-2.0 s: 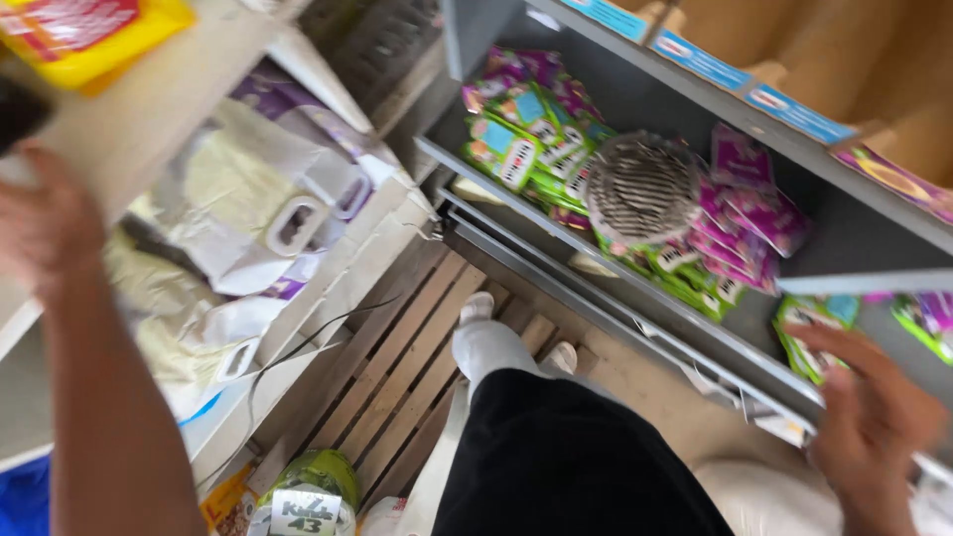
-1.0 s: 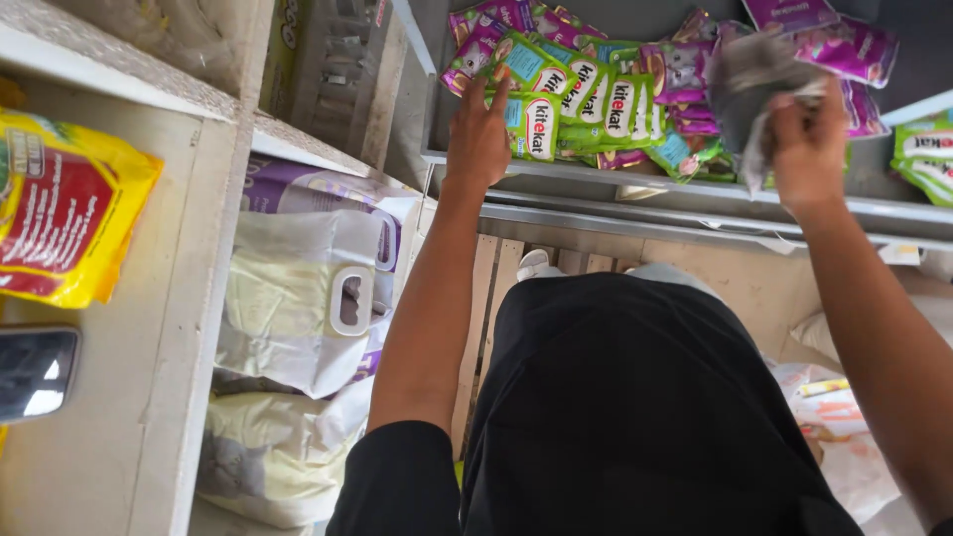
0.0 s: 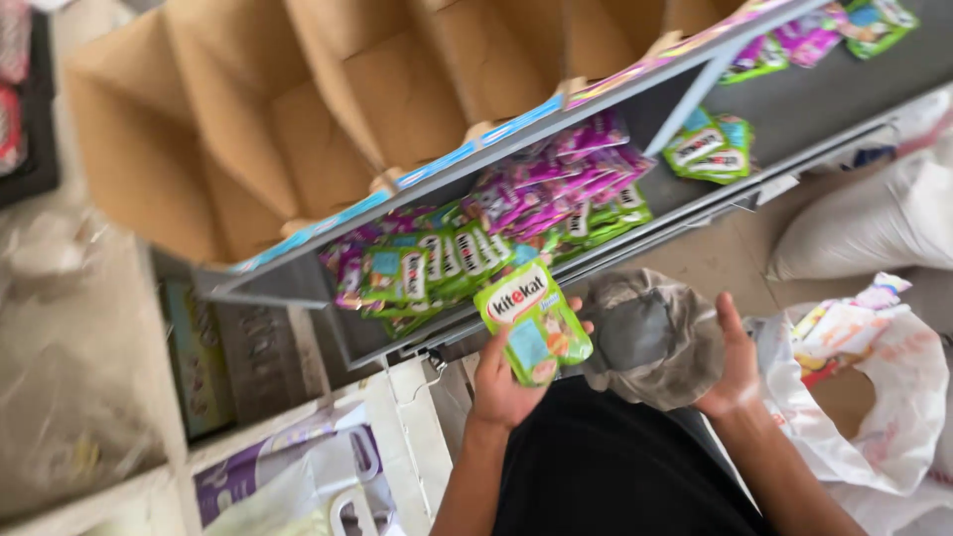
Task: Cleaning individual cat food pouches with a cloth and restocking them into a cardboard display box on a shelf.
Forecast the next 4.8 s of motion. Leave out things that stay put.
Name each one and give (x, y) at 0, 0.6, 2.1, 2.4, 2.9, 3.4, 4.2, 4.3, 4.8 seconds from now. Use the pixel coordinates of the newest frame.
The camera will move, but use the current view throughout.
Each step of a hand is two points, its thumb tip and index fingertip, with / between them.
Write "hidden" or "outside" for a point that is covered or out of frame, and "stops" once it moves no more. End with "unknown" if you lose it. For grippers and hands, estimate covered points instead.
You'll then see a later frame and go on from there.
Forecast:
striped grey cloth: (652, 338) (783, 294) (442, 378) (478, 365) (473, 366) (456, 354) (419, 365) (421, 380) (405, 360)
green Kitekat cat food pouch: (533, 320) hidden (432, 322) (435, 312) (439, 312) (421, 298) (433, 322) (436, 328) (425, 331)
left hand: (494, 333)/(536, 287) (648, 294)/(716, 275) (427, 343)/(470, 327) (441, 332)/(483, 317) (440, 338)/(482, 327) (421, 316)/(471, 305) (372, 350)/(450, 319) (376, 352)/(454, 326) (368, 356)/(454, 317)
right hand: (773, 289)/(709, 278) (919, 355)/(874, 280) (447, 445)/(430, 360) unknown

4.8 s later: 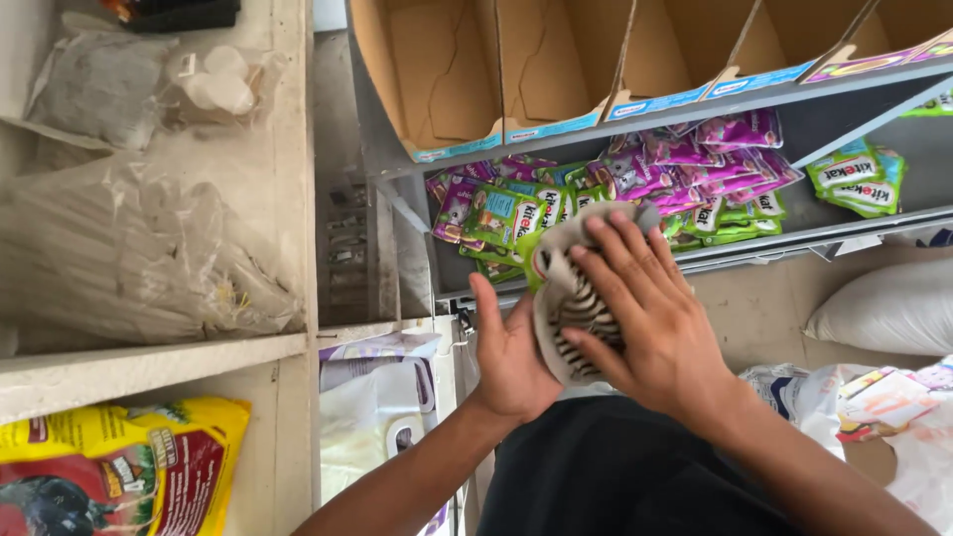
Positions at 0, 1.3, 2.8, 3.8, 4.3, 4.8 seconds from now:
striped grey cloth: (587, 290) (591, 287) (607, 341) (606, 340) (607, 340) (614, 335)
left hand: (471, 282)/(583, 260) (479, 273)/(584, 255) (499, 254)/(569, 213) (488, 250)/(548, 203) (492, 254)/(558, 212) (493, 251)/(557, 207)
right hand: (566, 333)/(578, 248) (567, 319)/(583, 235) (574, 405)/(569, 327) (567, 402)/(565, 328) (591, 389)/(581, 316) (591, 396)/(576, 319)

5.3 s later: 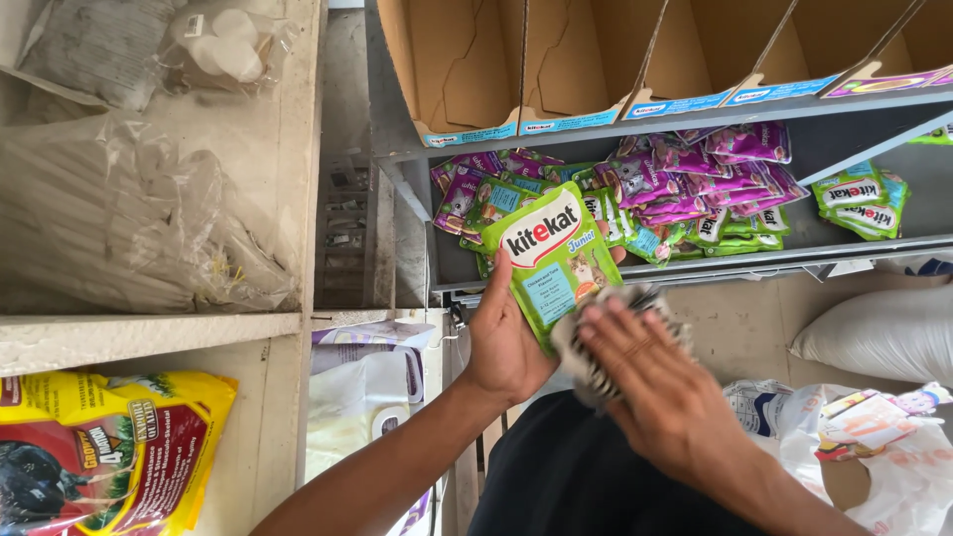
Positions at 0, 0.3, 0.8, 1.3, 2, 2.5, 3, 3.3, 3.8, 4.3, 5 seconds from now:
striped grey cloth: (614, 342) (659, 312) (614, 332) (612, 311) (615, 343) (636, 325) (644, 314) (645, 311) (618, 373) (653, 327) (674, 297)
green Kitekat cat food pouch: (555, 264) (576, 272) (609, 280) (611, 278) (613, 275) (603, 279) (602, 286) (603, 284) (588, 273) (582, 272) (579, 269)
left hand: (503, 248)/(572, 208) (485, 252)/(585, 244) (507, 266)/(613, 263) (518, 278)/(614, 271) (513, 281)/(611, 276) (509, 278)/(613, 262) (510, 277)/(614, 258) (517, 277)/(620, 264) (524, 266)/(587, 242) (519, 259)/(592, 233) (487, 251)/(595, 230)
right hand: (595, 397)/(584, 327) (646, 370)/(635, 305) (601, 396)/(577, 324) (577, 381)/(570, 301) (580, 393)/(583, 306) (596, 370)/(612, 288) (605, 360)/(617, 283) (606, 355)/(623, 276) (598, 440)/(580, 356) (618, 380)/(625, 309) (662, 346)/(661, 273)

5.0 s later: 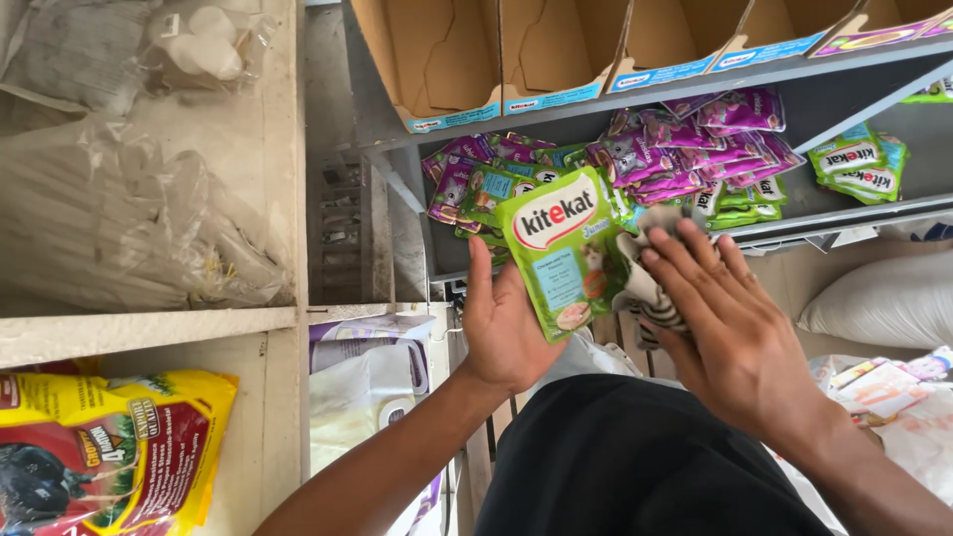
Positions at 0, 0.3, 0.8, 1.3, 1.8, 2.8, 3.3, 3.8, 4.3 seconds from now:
striped grey cloth: (663, 275) (593, 284) (585, 296) (573, 275) (663, 301) (581, 291) (585, 292) (613, 273) (591, 301)
green Kitekat cat food pouch: (566, 253) (566, 234) (584, 231) (593, 239) (602, 247) (589, 224) (590, 220) (581, 241) (599, 226)
left hand: (473, 240)/(580, 212) (488, 257)/(588, 248) (480, 249)/(586, 232) (471, 244)/(569, 219) (553, 245)/(536, 194) (501, 257)/(580, 235) (500, 263)/(579, 231) (484, 251)/(595, 224) (496, 268)/(581, 245)
right hand: (654, 325)/(647, 251) (571, 335)/(574, 244) (553, 367)/(539, 281) (552, 300)/(568, 206) (633, 291)/(644, 296) (563, 360)/(558, 258) (557, 374)/(543, 266) (586, 319)/(607, 218) (574, 370)/(568, 259)

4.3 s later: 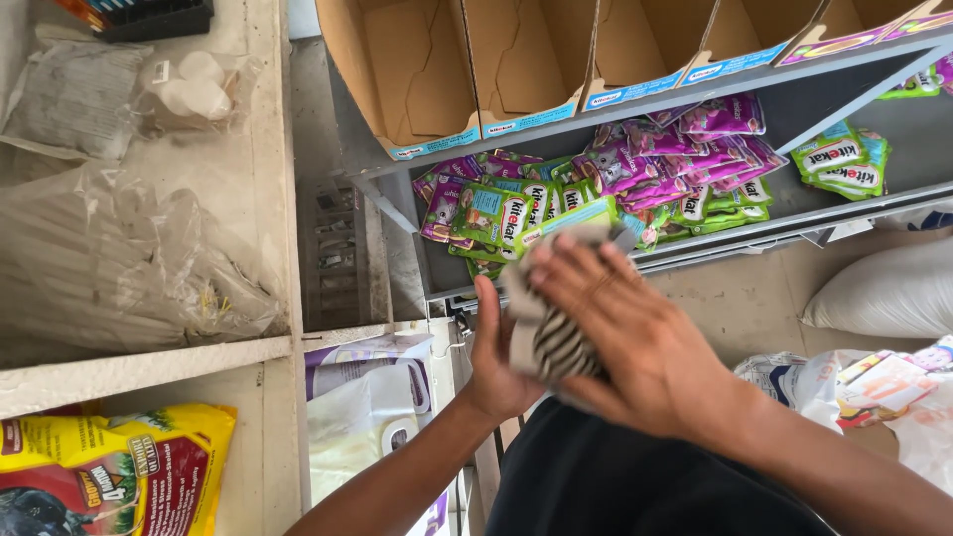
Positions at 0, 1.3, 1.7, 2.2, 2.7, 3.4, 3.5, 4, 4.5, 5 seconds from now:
striped grey cloth: (566, 313) (587, 301) (579, 339) (576, 288) (573, 308) (591, 316) (582, 344) (580, 304) (586, 293) (583, 352)
green Kitekat cat food pouch: (573, 238) (562, 259) (573, 254) (562, 250) (552, 246) (558, 257) (561, 255) (561, 245) (556, 257) (558, 261)
left hand: (478, 286)/(558, 258) (472, 279)/(572, 251) (476, 277)/(577, 266) (482, 277)/(574, 265) (459, 266)/(565, 258) (461, 270)/(563, 243) (459, 271)/(559, 243) (471, 265)/(569, 252) (464, 264)/(570, 240) (462, 268)/(567, 242)
right hand: (556, 380)/(540, 274) (572, 356)/(574, 251) (566, 417)/(542, 303) (564, 354)/(547, 250) (574, 362)/(548, 270) (570, 376)/(567, 280) (561, 418)/(535, 322) (572, 368)/(546, 276) (580, 349)/(567, 263) (586, 416)/(556, 322)

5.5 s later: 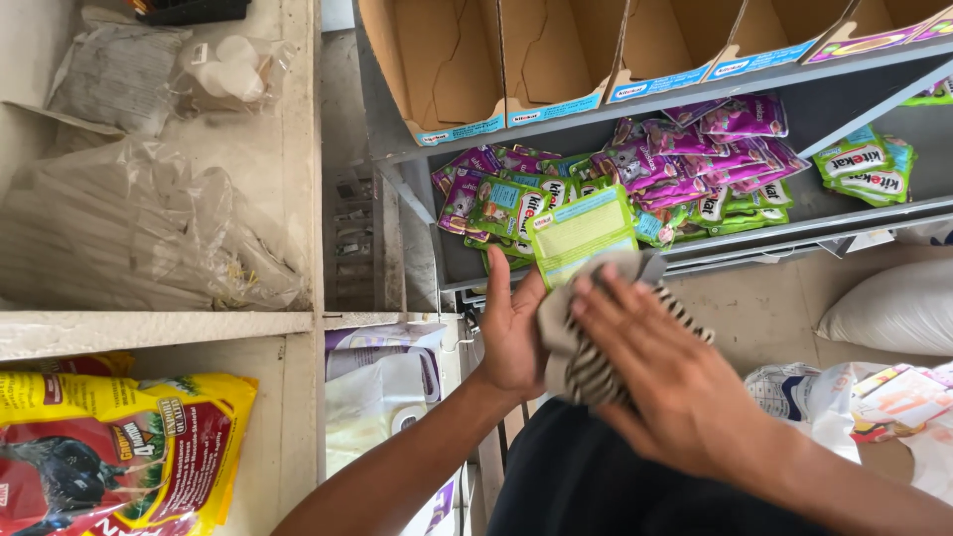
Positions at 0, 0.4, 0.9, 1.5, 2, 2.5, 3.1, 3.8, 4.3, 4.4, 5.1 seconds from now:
striped grey cloth: (608, 331) (601, 330) (600, 326) (600, 340) (600, 319) (603, 288) (590, 326) (604, 289) (601, 338) (601, 325) (604, 310)
green Kitekat cat food pouch: (585, 250) (593, 246) (594, 244) (573, 242) (574, 240) (566, 237) (564, 238) (560, 236) (566, 237) (559, 232) (550, 238)
left hand: (487, 255)/(596, 241) (493, 249)/(604, 235) (490, 251)/(596, 241) (492, 247)/(585, 230) (492, 247)/(588, 239) (480, 240)/(581, 224) (477, 246)/(571, 232) (510, 244)/(575, 214) (523, 260)/(556, 248) (532, 258)/(561, 240) (521, 247)/(560, 223)
right hand: (592, 397)/(578, 304) (604, 398)/(566, 305) (587, 398)/(556, 304) (588, 409)/(567, 313) (594, 385)/(570, 288) (597, 345)/(576, 259) (576, 386)/(556, 303) (598, 348)/(588, 254) (585, 410)/(549, 327) (592, 377)/(567, 300) (599, 355)/(600, 279)

